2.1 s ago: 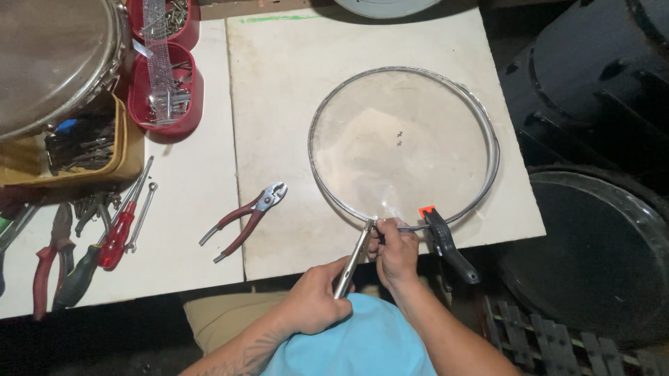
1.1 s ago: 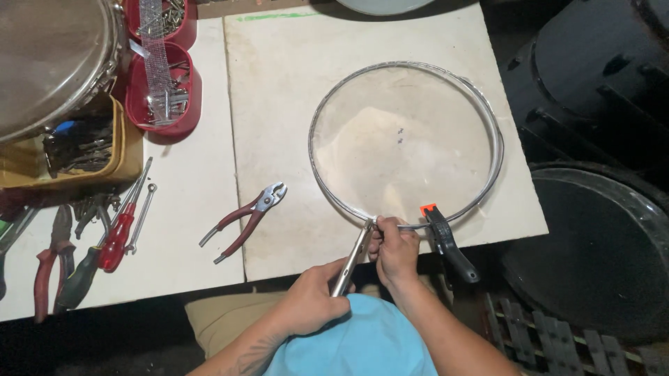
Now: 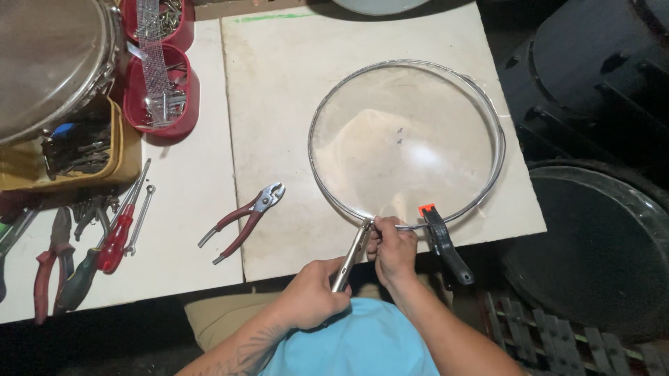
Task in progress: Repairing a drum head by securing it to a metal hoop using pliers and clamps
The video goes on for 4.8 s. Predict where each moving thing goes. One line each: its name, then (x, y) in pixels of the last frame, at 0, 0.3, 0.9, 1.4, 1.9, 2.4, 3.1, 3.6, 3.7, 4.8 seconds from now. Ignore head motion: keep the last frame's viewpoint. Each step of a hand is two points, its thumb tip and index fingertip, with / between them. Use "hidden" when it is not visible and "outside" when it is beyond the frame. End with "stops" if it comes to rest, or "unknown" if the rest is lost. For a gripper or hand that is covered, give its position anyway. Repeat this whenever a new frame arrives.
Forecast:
clear drum head with metal hoop: (406, 144) (404, 143) (398, 143) (401, 141) (390, 142) (319, 132) (298, 129) (296, 129) (297, 129) (304, 124)
silver locking pliers: (352, 256) (351, 253) (345, 246) (361, 233) (356, 235) (317, 228) (305, 230) (300, 226) (301, 226) (300, 218)
red-handled slip-joint pliers: (247, 217) (247, 217) (247, 217) (247, 217) (251, 216) (258, 230) (256, 219) (257, 220) (258, 220) (265, 218)
black spring clamp with orange tips: (442, 241) (440, 240) (429, 241) (443, 237) (441, 236) (393, 212) (378, 205) (372, 206) (373, 206) (377, 203)
left hand: (342, 297)/(348, 291) (341, 292)/(350, 286) (346, 272)/(322, 281) (359, 246)/(327, 272) (251, 236)/(237, 214) (262, 261)/(279, 241) (252, 248)/(270, 247) (254, 251)/(276, 238) (255, 251)/(276, 239) (267, 246)/(248, 257)
right hand: (378, 216)/(381, 230) (376, 215)/(377, 230) (331, 311)/(332, 293) (331, 292)/(311, 288) (313, 292)/(326, 296) (283, 298)/(304, 306) (272, 312)/(306, 318) (265, 306)/(295, 311) (265, 305)/(298, 310) (265, 288)/(291, 296)

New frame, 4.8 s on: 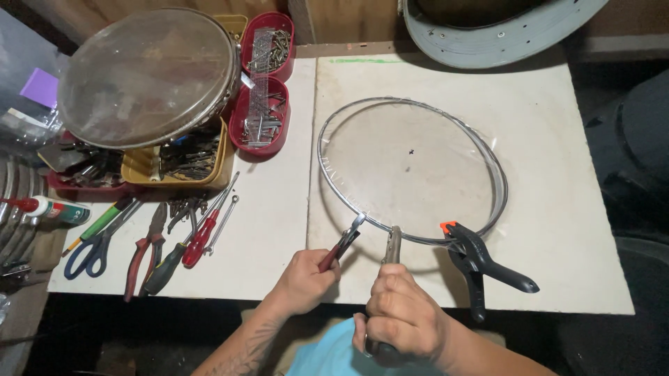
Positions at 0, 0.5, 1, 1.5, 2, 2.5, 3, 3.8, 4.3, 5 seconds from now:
clear drum head with metal hoop: (412, 169) (409, 170) (408, 169) (409, 170) (415, 172) (419, 174) (423, 175) (426, 164) (427, 170) (445, 162)
silver locking pliers: (391, 254) (389, 254) (385, 255) (384, 253) (385, 260) (390, 266) (393, 270) (354, 257) (354, 257) (365, 242)
red-handled slip-joint pliers: (342, 243) (349, 245) (349, 249) (355, 250) (336, 253) (330, 243) (330, 242) (340, 230) (343, 239) (381, 282)
black spring clamp with orange tips: (476, 255) (471, 256) (469, 258) (469, 258) (465, 262) (470, 266) (466, 269) (468, 261) (474, 264) (503, 247)
left hand: (334, 270)/(317, 277) (334, 271)/(352, 266) (335, 280)/(353, 272) (345, 274)/(336, 284) (324, 289)/(335, 288) (314, 274)/(324, 279) (316, 274)/(320, 279) (326, 266)/(331, 268) (327, 271)/(328, 274) (351, 301)/(371, 286)
right hand: (355, 315)/(379, 328) (352, 316)/(379, 332) (350, 317)/(375, 331) (349, 311)/(374, 328) (348, 313)/(364, 325) (355, 321)/(372, 333) (353, 326)/(369, 338) (417, 240)/(404, 238) (417, 245)/(407, 243) (443, 230)/(431, 228)

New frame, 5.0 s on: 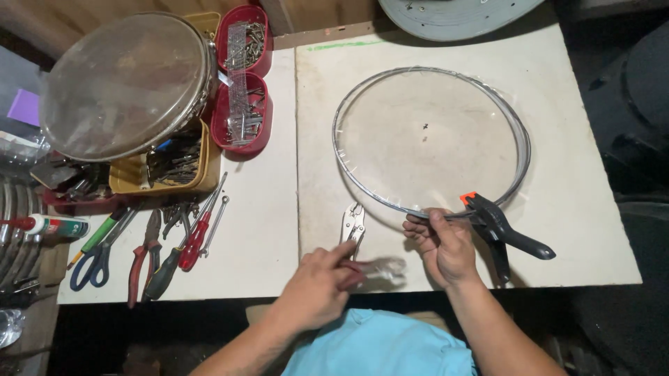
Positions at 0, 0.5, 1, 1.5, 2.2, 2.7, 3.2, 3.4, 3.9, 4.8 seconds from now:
clear drum head with metal hoop: (431, 142) (433, 155) (429, 162) (431, 161) (425, 164) stops
silver locking pliers: (352, 232) (275, 212) (261, 216) stops
red-handled slip-joint pliers: (368, 272) (304, 241) (343, 250) (343, 250) (348, 256) (347, 256) (350, 257) (354, 261) (356, 266) (364, 271)
black spring clamp with orange tips: (495, 226) (500, 243) (496, 250) (498, 250) (490, 253) stops
left hand: (344, 292)/(363, 276) (291, 263)/(297, 245) (328, 281)/(346, 272) (330, 284)/(342, 275) (332, 286)/(342, 280) (328, 285)/(344, 284) (328, 287)/(335, 290) (338, 289)/(333, 293) (346, 289)/(326, 288) (342, 293)/(355, 295)
right hand: (433, 213)/(422, 212) (427, 232)/(428, 236) (423, 240)/(425, 245) (423, 240)/(426, 242) (415, 243)/(418, 244) stops

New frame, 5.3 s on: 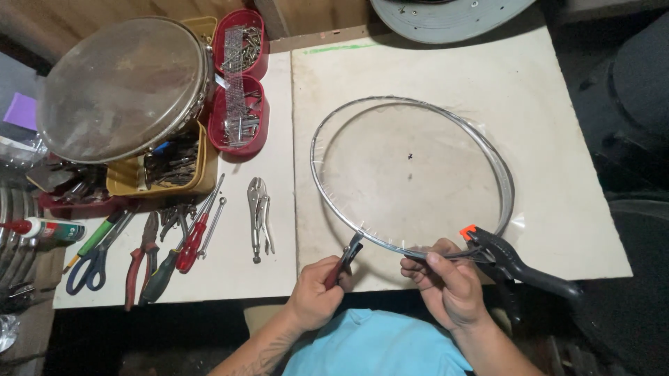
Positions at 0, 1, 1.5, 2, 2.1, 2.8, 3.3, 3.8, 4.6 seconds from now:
clear drum head with metal hoop: (411, 175) (408, 144) (400, 148) (400, 148) (400, 148) (401, 146) (415, 140) (412, 141) (408, 145)
red-handled slip-joint pliers: (344, 262) (321, 238) (300, 222) (293, 236) stops
black spring clamp with orange tips: (506, 264) (464, 227) (450, 233) (450, 233) (450, 233) (449, 230) (394, 230) (387, 231) (380, 234)
left hand: (335, 288)/(344, 289) (309, 262)/(310, 252) (307, 240)/(302, 222) (317, 272)/(314, 257) (321, 277)/(319, 264) (357, 200)/(351, 199) (352, 183)/(344, 187) (403, 244)/(387, 245) (394, 253)/(383, 250)
right hand: (431, 256)/(430, 258) (402, 219)/(391, 221) outside outside outside (563, 323)/(554, 318) (478, 211)/(461, 217) (447, 201)/(445, 207) (439, 211)/(438, 220)

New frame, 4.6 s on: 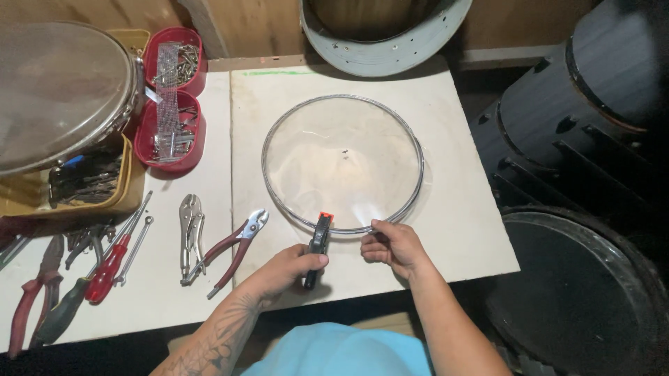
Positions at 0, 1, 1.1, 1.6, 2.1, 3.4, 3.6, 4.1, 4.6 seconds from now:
clear drum head with metal hoop: (343, 163) (344, 168) (343, 162) (342, 165) (358, 150) (347, 161) (344, 162) (345, 163) (346, 167)
black spring clamp with orange tips: (318, 245) (340, 252) (343, 247) (343, 250) (396, 229) (432, 216) (424, 217) (421, 224) (415, 231)
left hand: (330, 261)/(321, 262) (358, 283)/(348, 275) (360, 284)/(350, 276) (363, 280)/(354, 275) (361, 285)/(349, 267) (334, 219)/(338, 223) (322, 218)/(329, 223) (327, 224)/(326, 227) (322, 223)/(321, 231)
right hand: (371, 223)/(371, 232) (357, 228)/(361, 235) (354, 228)/(359, 236) (355, 227)/(358, 239) (414, 199)/(410, 207) (349, 231)/(359, 218) (342, 231)/(347, 220) (346, 221)/(347, 227) (338, 226)/(342, 235)

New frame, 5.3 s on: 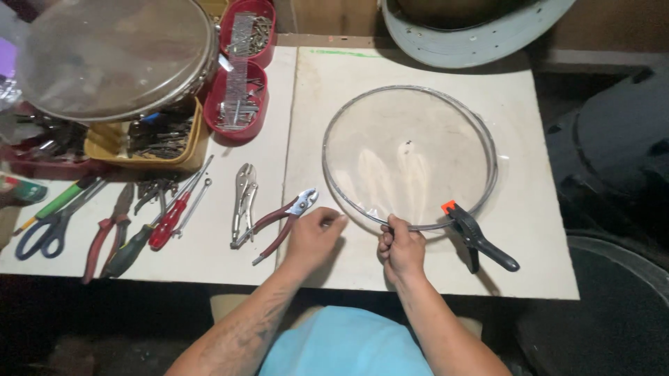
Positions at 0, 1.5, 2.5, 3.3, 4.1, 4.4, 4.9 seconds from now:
clear drum head with metal hoop: (409, 157) (410, 154) (412, 152) (405, 136) stops
silver locking pliers: (244, 204) (289, 230) (370, 246) (362, 226) stops
black spring clamp with orange tips: (471, 234) (472, 232) (478, 226) (465, 212) stops
left hand: (341, 216)/(337, 217) (283, 250)/(310, 220) (357, 288)/(387, 240) (348, 265)/(376, 213) (348, 262)/(374, 220) (347, 262)/(373, 219) (347, 263)/(371, 227)
right hand: (390, 216)/(382, 228) (393, 214)/(387, 227) (396, 205)/(388, 222) (387, 191)/(382, 208) (381, 196)/(382, 211) stops

